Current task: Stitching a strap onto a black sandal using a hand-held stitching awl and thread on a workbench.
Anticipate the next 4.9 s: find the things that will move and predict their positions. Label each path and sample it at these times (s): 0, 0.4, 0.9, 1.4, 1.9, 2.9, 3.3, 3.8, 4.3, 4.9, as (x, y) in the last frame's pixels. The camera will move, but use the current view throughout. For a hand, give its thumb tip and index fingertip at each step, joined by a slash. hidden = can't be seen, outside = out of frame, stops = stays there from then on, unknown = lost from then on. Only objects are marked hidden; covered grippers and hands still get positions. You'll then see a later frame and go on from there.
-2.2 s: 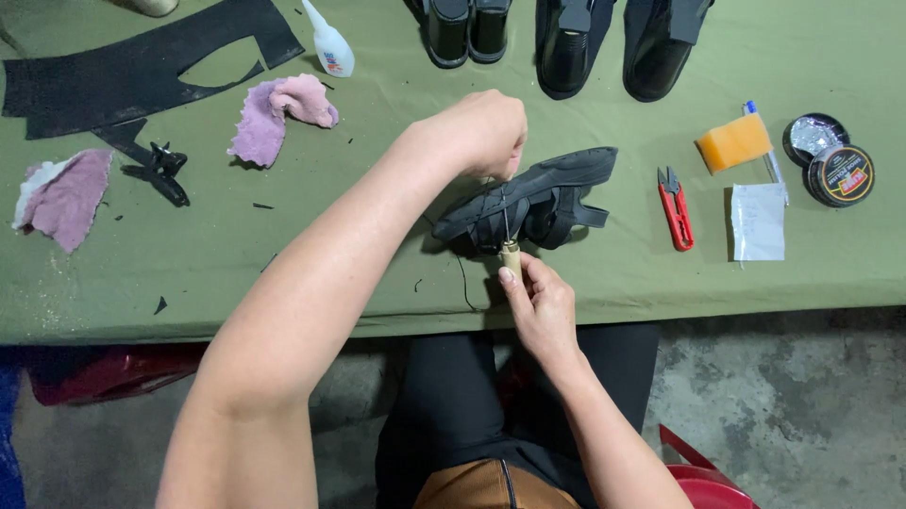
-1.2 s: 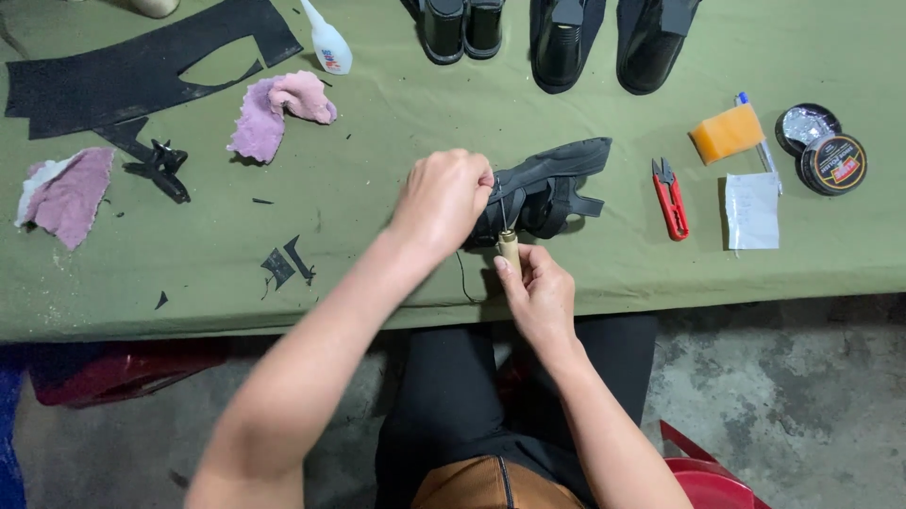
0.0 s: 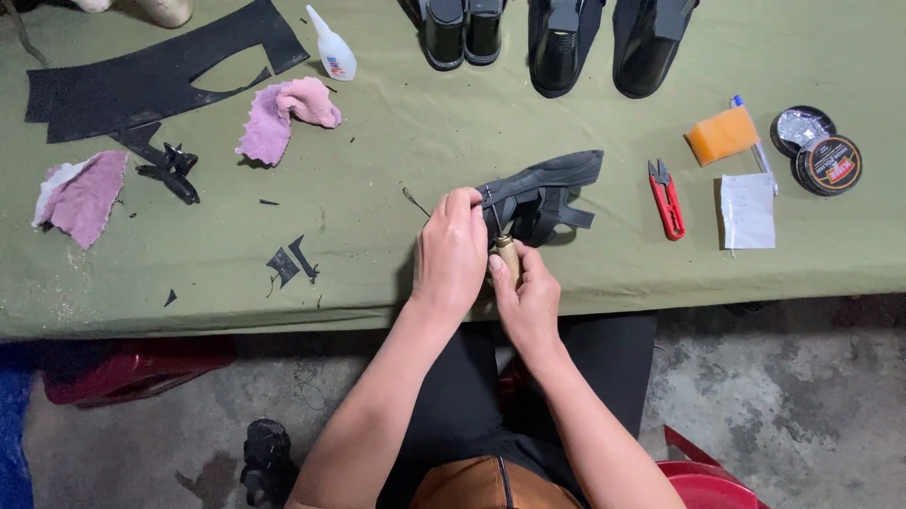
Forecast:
black stitching thread: (487, 226) (477, 253) (466, 285) (464, 278) stops
left hand: (474, 210)/(476, 202) (475, 205)/(475, 186) (475, 199)/(476, 181) (472, 195)/(477, 185) (463, 201)/(476, 194) (462, 184)/(467, 187) (475, 186)/(473, 190) (476, 188)/(476, 185) (472, 180)/(472, 176) (469, 181)/(470, 176)
right hand: (497, 262)/(506, 248) (503, 255)/(496, 244) (489, 257)/(511, 243) (500, 250)/(490, 249) (487, 258)/(505, 256) (487, 250)/(487, 254) (496, 254)/(515, 252) (506, 260)/(483, 258) (504, 259)/(505, 253) (514, 256)/(487, 261)

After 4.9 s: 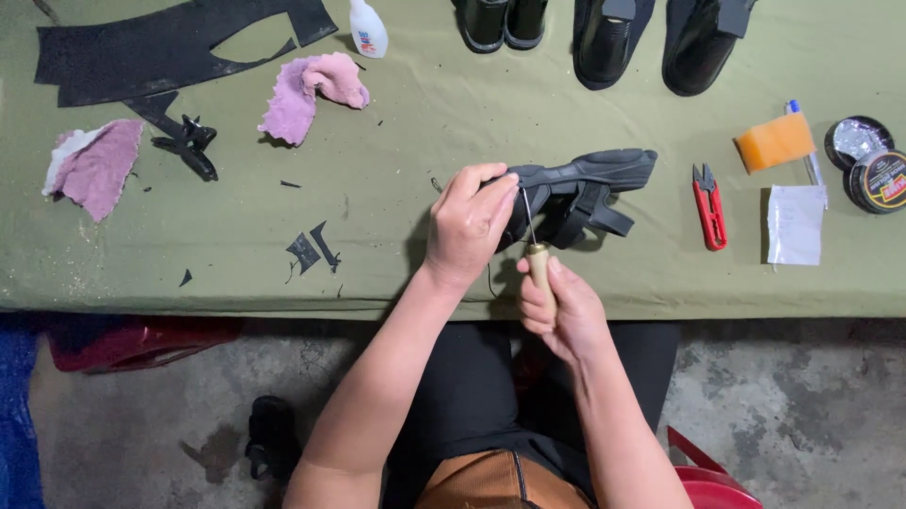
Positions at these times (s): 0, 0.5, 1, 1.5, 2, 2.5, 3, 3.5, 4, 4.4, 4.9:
black strapped sandal: (558, 195) (557, 186) (551, 174) (550, 172) (550, 181) (552, 180) (548, 179) (548, 180) stops
wooden-handled stitching awl: (537, 254) (535, 247) (533, 231) (531, 226) (533, 243) (541, 240) (534, 243) (538, 236) (531, 245) (540, 250) (567, 238)
black stitching thread: (491, 279) (490, 276) (488, 268) (487, 271) (486, 276) (489, 274) (487, 274) (488, 275) (487, 277) (487, 279) (524, 289)
left hand: (512, 183)/(513, 178) (510, 178)/(509, 174) (505, 162)/(508, 155) (503, 166)/(506, 155) (506, 175)/(508, 163) (509, 177)/(511, 164) (506, 175)/(507, 162) (506, 177)/(508, 163) (505, 181)/(505, 166) stops
right hand: (550, 263)/(520, 267) (530, 259)/(535, 251) (527, 243)/(544, 229) (544, 233)/(519, 244) (547, 246)/(514, 255) (531, 257)/(558, 246) (550, 248)/(516, 257) (527, 254)/(557, 242) (526, 258)/(540, 250) (558, 250)/(527, 268) (569, 262)/(591, 250)

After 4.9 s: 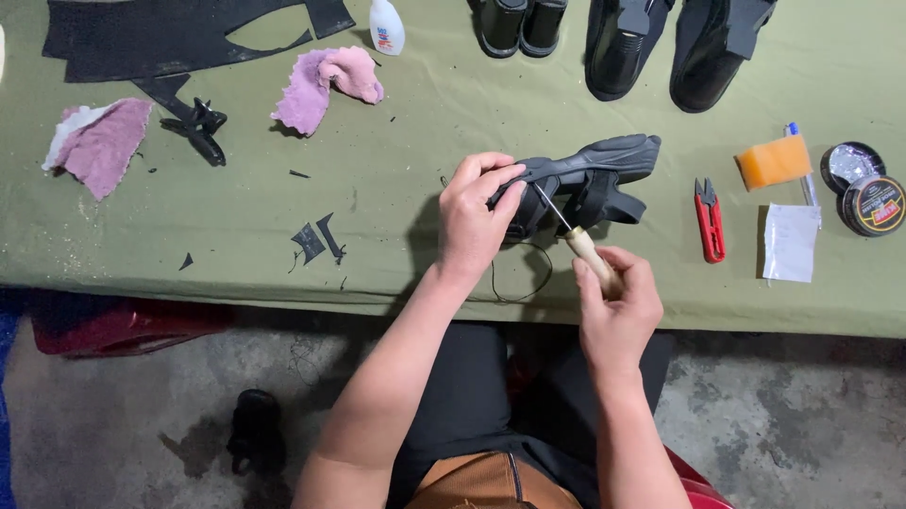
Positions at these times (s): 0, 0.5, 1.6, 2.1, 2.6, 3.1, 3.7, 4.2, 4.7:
black strapped sandal: (561, 187) (560, 194) (563, 196) (564, 188) (562, 189) (562, 191) (561, 192) (559, 192) (564, 204)
wooden-handled stitching awl: (578, 239) (561, 255) (551, 258) (551, 243) (554, 257) (542, 256) (606, 224) (762, 144) (655, 200)
black stitching thread: (532, 287) (533, 286) (498, 285) (507, 291) (510, 293) (497, 287) (544, 268) (542, 277) (542, 277)
left hand: (520, 183)/(521, 168) (522, 187)/(522, 173) (523, 193)/(523, 179) (524, 186)/(524, 167) (523, 187)/(523, 170) (521, 189)/(523, 177) (521, 194)/(520, 179) (516, 192)/(518, 178) (532, 209)/(526, 195)
right hand: (578, 262)/(601, 252) (582, 272)/(559, 265) (549, 288)/(560, 271) (556, 271)/(560, 255) (572, 281)/(537, 265) (544, 287)/(541, 268) (621, 220)/(657, 223) (794, 174)/(817, 177) (651, 228)/(675, 220)

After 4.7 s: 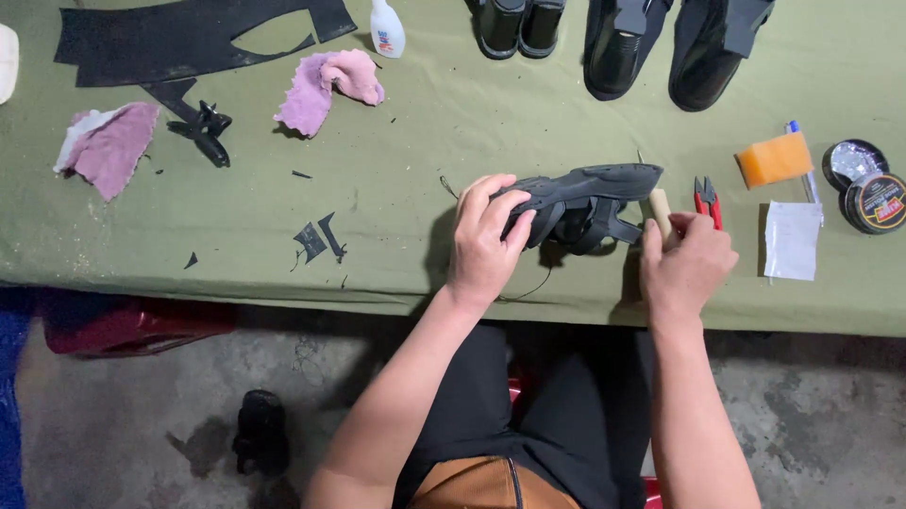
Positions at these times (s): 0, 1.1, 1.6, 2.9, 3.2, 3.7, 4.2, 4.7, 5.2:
black stitching thread: (544, 280) (540, 259) (546, 244) (547, 265) (548, 269) (549, 268) (547, 268) stops
left hand: (531, 207)/(525, 193) (536, 225)/(519, 217) (547, 229)/(538, 232) (549, 232)/(535, 222) (548, 220)/(539, 182) (550, 211)/(548, 187) (546, 215)/(545, 186) (543, 219)/(542, 190) (536, 208)/(540, 177)
right hand: (653, 227)/(677, 220) (561, 252)/(555, 238) (558, 236)/(541, 230) (561, 220)/(559, 223) (584, 209)/(589, 210) (586, 203)/(586, 208) (591, 205)/(591, 212) (593, 208)/(591, 216) (590, 197)/(590, 202)

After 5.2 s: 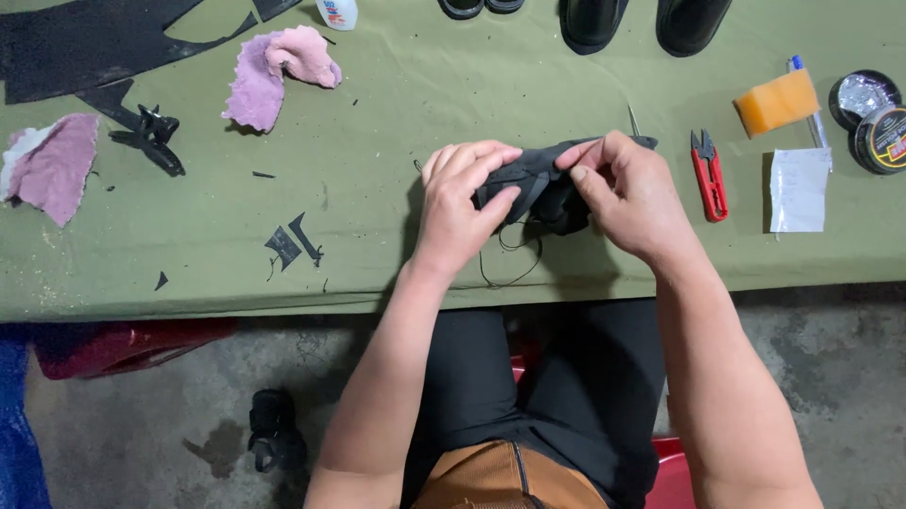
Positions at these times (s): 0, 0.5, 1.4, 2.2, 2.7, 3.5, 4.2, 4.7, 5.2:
wooden-handled stitching awl: (643, 146) (643, 146) (643, 146) (643, 146) (643, 146) (641, 172) (668, 256) (550, 260) (539, 253)
black stitching thread: (529, 249) (521, 248) (519, 250) (609, 257) (521, 267) (500, 260) (517, 250) stops
left hand: (517, 189)/(517, 155) (501, 174)/(515, 147) (500, 176)/(513, 150) (500, 197)/(513, 174) (508, 229)/(517, 235) (486, 263)/(490, 250) (504, 262)/(485, 274) (527, 198)/(526, 155) (506, 188)/(526, 156)
right hand: (575, 170)/(576, 177) (572, 170)/(574, 176) (575, 170)/(577, 177) (690, 312)/(679, 295) (645, 299)/(638, 273) (633, 193)/(659, 165) (659, 283)/(648, 282) (550, 282)/(539, 259) (540, 270)/(525, 252)

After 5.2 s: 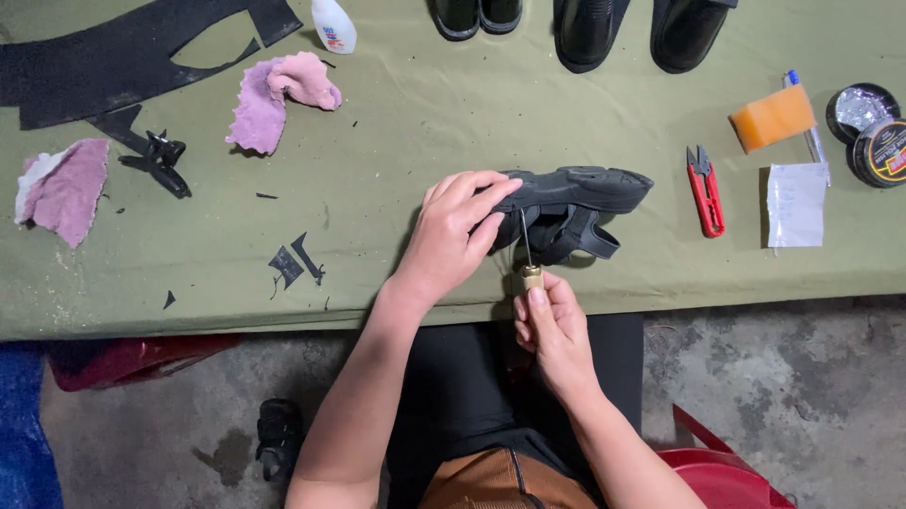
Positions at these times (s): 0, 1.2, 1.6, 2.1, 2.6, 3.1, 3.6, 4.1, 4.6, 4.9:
left hand: (499, 213)/(518, 183) (502, 212)/(517, 185) (498, 213)/(513, 184) (496, 217)/(507, 189) (493, 212)/(506, 185) (489, 208)/(502, 182) (490, 205)/(503, 179) (490, 205)/(499, 176) stops
right hand: (535, 292)/(521, 274) (537, 298)/(545, 274) (531, 296)/(544, 276) (538, 297)/(540, 276) (529, 292)/(544, 269) (518, 283)/(540, 262) stops

